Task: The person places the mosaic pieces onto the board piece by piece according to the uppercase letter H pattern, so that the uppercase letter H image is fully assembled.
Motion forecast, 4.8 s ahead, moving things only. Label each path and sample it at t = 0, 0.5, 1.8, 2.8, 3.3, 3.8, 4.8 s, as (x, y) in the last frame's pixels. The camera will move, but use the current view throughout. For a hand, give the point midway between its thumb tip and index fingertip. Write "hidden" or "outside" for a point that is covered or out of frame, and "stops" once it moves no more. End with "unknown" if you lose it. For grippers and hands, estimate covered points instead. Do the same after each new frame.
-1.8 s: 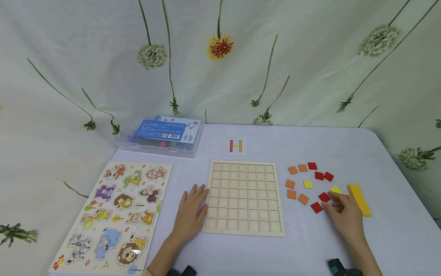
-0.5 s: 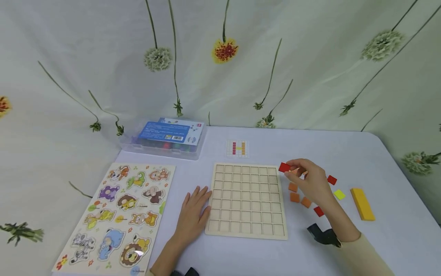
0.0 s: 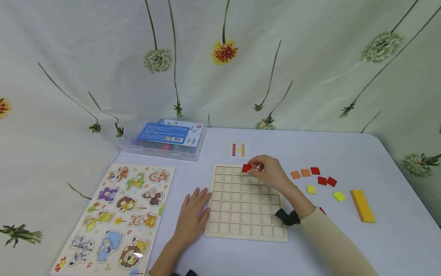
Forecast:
red square mosaic tile: (247, 168) (237, 176) stops
red square mosaic tile: (322, 211) (322, 211) (322, 211) (322, 211) (320, 213) (319, 213) (309, 191)
right hand: (240, 169) (229, 176) (270, 183) (310, 211) (310, 211) (311, 212) (301, 192)

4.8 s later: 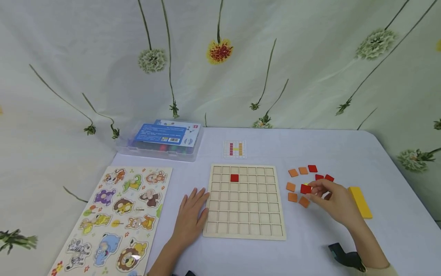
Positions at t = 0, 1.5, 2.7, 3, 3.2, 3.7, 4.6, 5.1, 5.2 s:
red square mosaic tile: (306, 189) (235, 184) stops
right hand: (298, 191) (229, 186) (230, 186) (243, 180) (259, 175) (309, 162) (322, 172) (319, 179) (320, 179)

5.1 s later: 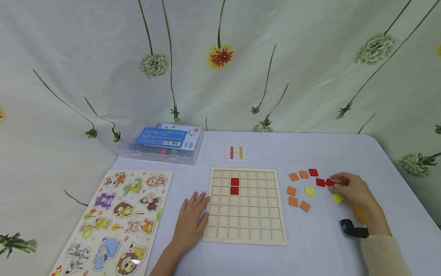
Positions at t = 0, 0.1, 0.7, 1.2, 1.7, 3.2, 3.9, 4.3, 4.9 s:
red square mosaic tile: (330, 182) (330, 183) (330, 182) (333, 179) (327, 175) (245, 185) (235, 197) stops
right hand: (321, 183) (321, 183) (321, 184) (326, 182) (319, 176) (238, 187) (228, 199) stops

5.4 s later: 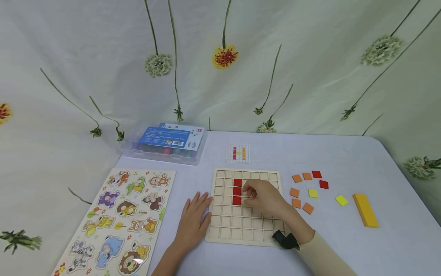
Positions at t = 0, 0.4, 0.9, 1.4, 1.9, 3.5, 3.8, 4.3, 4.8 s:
red square mosaic tile: (324, 185) (324, 185) (324, 185) (324, 185) (323, 184) (323, 183) (324, 183) (325, 179) (304, 177)
right hand: (236, 198) (249, 192) (284, 180) (317, 174) (317, 180) (314, 184) (314, 184) (316, 179) (295, 178)

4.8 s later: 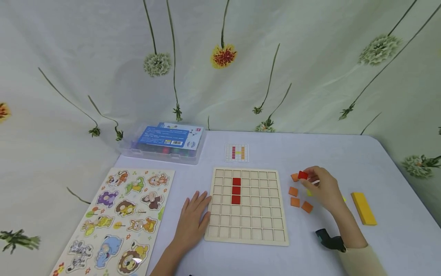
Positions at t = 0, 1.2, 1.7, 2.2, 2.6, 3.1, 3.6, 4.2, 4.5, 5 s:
red square mosaic tile: (302, 176) (237, 206) (236, 209) stops
right hand: (294, 177) (228, 208) (227, 210) (227, 210) (231, 206) (269, 176) (304, 160) (309, 170) (308, 173) (306, 173)

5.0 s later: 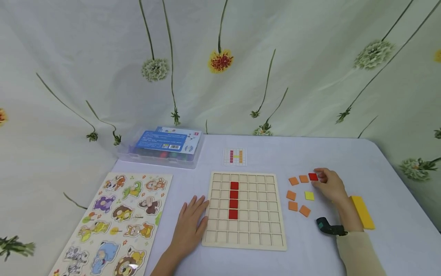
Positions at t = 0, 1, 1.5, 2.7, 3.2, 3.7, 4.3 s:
red square mosaic tile: (313, 177) (315, 173) (310, 169) (257, 203) (236, 219) (233, 223) (233, 225)
right hand: (304, 176) (307, 174) (302, 170) (249, 204) (229, 221) (226, 225) (226, 225)

